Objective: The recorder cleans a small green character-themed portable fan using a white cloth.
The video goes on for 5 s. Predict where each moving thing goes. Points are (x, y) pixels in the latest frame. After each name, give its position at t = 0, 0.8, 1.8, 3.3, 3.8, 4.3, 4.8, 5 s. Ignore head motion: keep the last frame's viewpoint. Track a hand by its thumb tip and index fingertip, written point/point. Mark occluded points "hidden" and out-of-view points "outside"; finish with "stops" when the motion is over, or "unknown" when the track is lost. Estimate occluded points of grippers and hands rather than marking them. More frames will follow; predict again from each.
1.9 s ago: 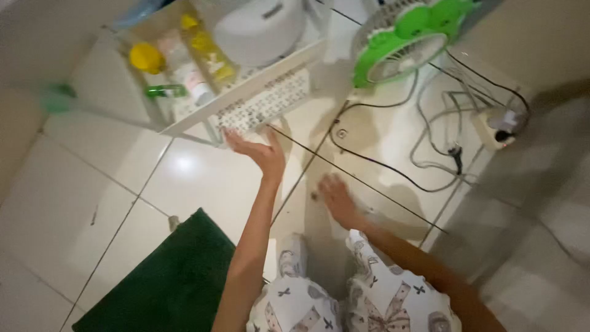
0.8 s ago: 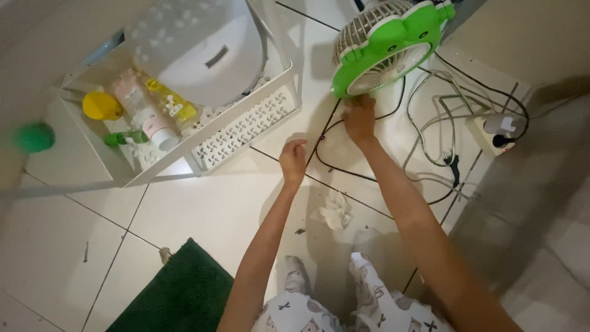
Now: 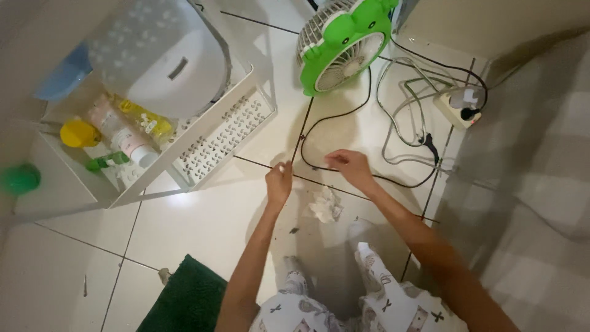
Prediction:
green frog-shaped fan: (345, 46) (328, 49) (269, 139) (299, 141) (298, 140) (303, 137) (305, 129) (303, 129)
round white fan grille: (350, 65) (334, 71) (280, 149) (301, 141) (301, 140) (306, 137) (310, 128) (308, 128)
left hand: (288, 161)/(288, 171) (316, 97)/(299, 63) (253, 168)/(237, 164) (263, 137)/(253, 141) (264, 135)/(253, 140) (267, 132)/(257, 137) (272, 127)/(258, 131) (274, 132)/(252, 128)
right hand: (328, 161)/(327, 158) (335, 57)/(334, 2) (261, 137)/(240, 109) (305, 152)/(291, 146) (298, 147)/(288, 141) (291, 152)/(284, 134) (310, 114)/(318, 110) (323, 124)/(329, 117)

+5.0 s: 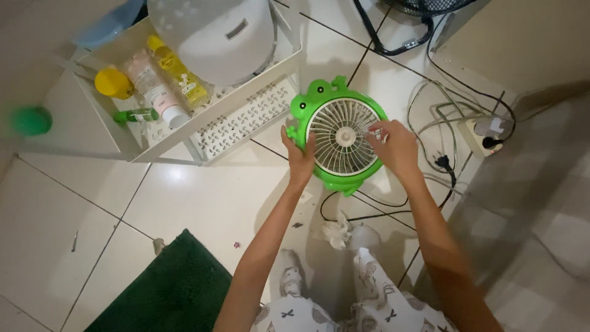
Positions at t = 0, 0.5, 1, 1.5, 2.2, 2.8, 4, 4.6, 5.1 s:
green frog-shaped fan: (341, 136) (341, 134) (350, 136) stops
round white fan grille: (346, 136) (344, 134) (353, 137) (351, 135) (353, 124) (246, 176) (258, 172) (256, 177) (244, 163)
crumpled white cloth: (337, 231) (337, 231) (337, 231) (337, 231) (337, 231) (337, 231) (240, 136) (256, 176) (244, 181)
left hand: (312, 135)/(286, 126) (330, 142)/(306, 120) (338, 142)/(334, 132) (339, 155)/(312, 122) (327, 147)/(317, 118) (206, 188)/(221, 175) (239, 168)/(251, 163) (234, 180)/(246, 176) (218, 184)/(231, 173)
right hand: (367, 137)/(374, 131) (358, 138)/(372, 126) (359, 131)/(373, 121) (378, 126)/(382, 118) (389, 133)/(381, 124) (290, 164)/(290, 151) (243, 151)/(235, 144) (260, 177)/(250, 170) (250, 202)/(244, 198)

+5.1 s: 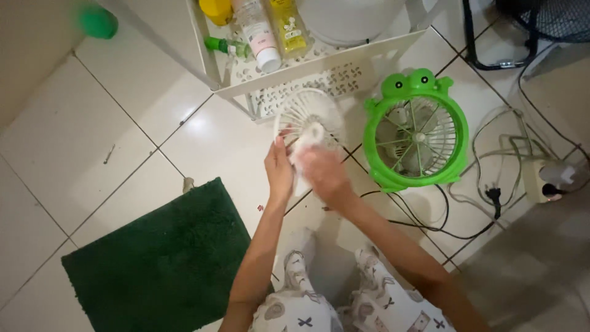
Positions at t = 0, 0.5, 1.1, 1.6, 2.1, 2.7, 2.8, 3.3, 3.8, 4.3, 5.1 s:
round white fan grille: (309, 127) (304, 129) (310, 146) (314, 145) (307, 150) (308, 142) (301, 145) (298, 137) (284, 139) (272, 137) (299, 127)
crumpled white cloth: (306, 146) (312, 134) (320, 141) (308, 141) (327, 140) (318, 134) (315, 153) (325, 117) (326, 139) (316, 148) (297, 166)
left hand: (278, 140)/(291, 134) (278, 145)/(290, 136) (288, 153)/(296, 149) (294, 153)/(298, 152) (285, 152)/(288, 154) (289, 155)/(293, 149) (277, 150)/(283, 146) (273, 151)/(281, 146) (256, 153)/(267, 144) (242, 152)/(253, 142) (266, 150)/(276, 142)
right hand: (308, 169)/(305, 163) (314, 141)/(311, 133) (320, 137)/(316, 131) (310, 152)/(303, 140) (328, 149)/(327, 146) (320, 147)/(314, 134) (328, 152)/(324, 151) (325, 125)/(324, 112) (333, 146)/(333, 149) (323, 180)/(317, 177) (305, 157)/(299, 140)

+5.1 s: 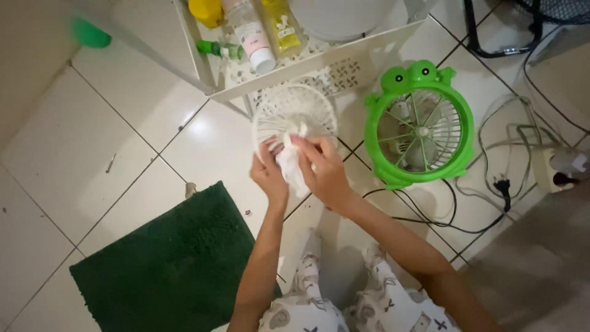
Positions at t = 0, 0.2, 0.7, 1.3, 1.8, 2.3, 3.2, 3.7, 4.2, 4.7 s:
round white fan grille: (295, 124) (299, 135) (313, 132) (296, 143) (289, 135) (300, 142) (309, 150) (314, 151) (304, 154) (304, 154)
crumpled white cloth: (293, 164) (295, 175) (288, 140) (311, 122) (310, 143) (335, 138) (323, 139) (304, 156) (308, 157) (342, 117)
left hand: (262, 149)/(272, 141) (267, 149)/(279, 144) (282, 156)/(285, 148) (270, 155)/(277, 151) (260, 152)/(270, 145) (261, 137)/(263, 132) (280, 145)/(287, 135) (282, 145)/(289, 139) (272, 147)/(278, 139) (275, 154)/(277, 144)
right hand: (301, 154)/(294, 138) (301, 170)/(294, 157) (295, 148)/(285, 133) (323, 119)/(319, 108) (317, 141)/(315, 131) (320, 149)/(321, 136) (328, 149)/(319, 137) (313, 166)/(305, 153) (319, 171)/(314, 163) (345, 130)/(345, 114)

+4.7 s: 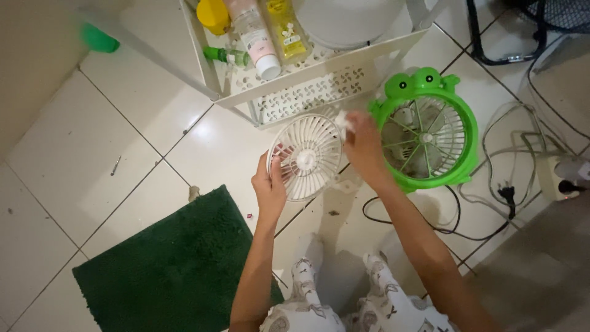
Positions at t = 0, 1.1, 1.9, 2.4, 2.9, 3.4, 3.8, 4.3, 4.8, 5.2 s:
green frog-shaped fan: (425, 133) (425, 133) (425, 133) (425, 133) (425, 133) (421, 129) (419, 130) (410, 130) (405, 130) (404, 128)
round white fan grille: (306, 158) (312, 162) (290, 141) (296, 148) (320, 141) stops
crumpled white cloth: (343, 121) (332, 131) (312, 173) (351, 165) (425, 95) (386, 114) (374, 115) (364, 135) (365, 165) (384, 171)
left hand: (277, 158)/(279, 148) (281, 171)/(281, 161) (262, 171)/(258, 164) (262, 160)/(264, 157) (344, 135)/(333, 121) (365, 104)/(369, 105) (363, 107)/(366, 107) (350, 115)/(356, 116) (346, 119)/(352, 120) (344, 118)/(349, 117)
right hand: (346, 134)/(346, 118) (342, 131)/(339, 130) (325, 164)/(322, 161) (371, 153)/(367, 150) (432, 94)/(439, 92) (385, 126)/(380, 123) (384, 119)/(385, 113) (369, 132)/(381, 123) (371, 160)/(379, 146) (386, 172)/(393, 162)

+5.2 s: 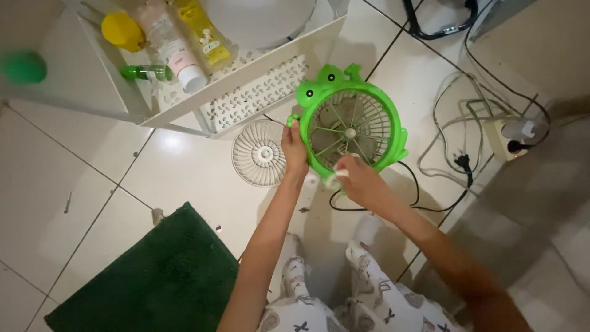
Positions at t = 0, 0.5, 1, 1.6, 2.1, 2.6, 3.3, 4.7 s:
green frog-shaped fan: (351, 127) (346, 126) (347, 120) (351, 128) (359, 130) (361, 132) (362, 132) (368, 134)
crumpled white cloth: (337, 175) (374, 158) (394, 78) (379, 100) hidden hidden hidden (393, 164)
left hand: (294, 123)/(300, 120) (289, 121)/(297, 122) (292, 123)/(296, 122) (325, 118)/(306, 131) (337, 114)/(314, 128) (349, 113)/(326, 126) (348, 114)/(323, 124) (341, 114)/(326, 124)
right hand: (339, 176)/(344, 165) (377, 164)/(371, 156) (400, 74)/(406, 63) (390, 114)/(382, 101) (385, 137)/(377, 121) (397, 147)/(387, 131) (394, 147)/(388, 135) (400, 169)/(394, 160)

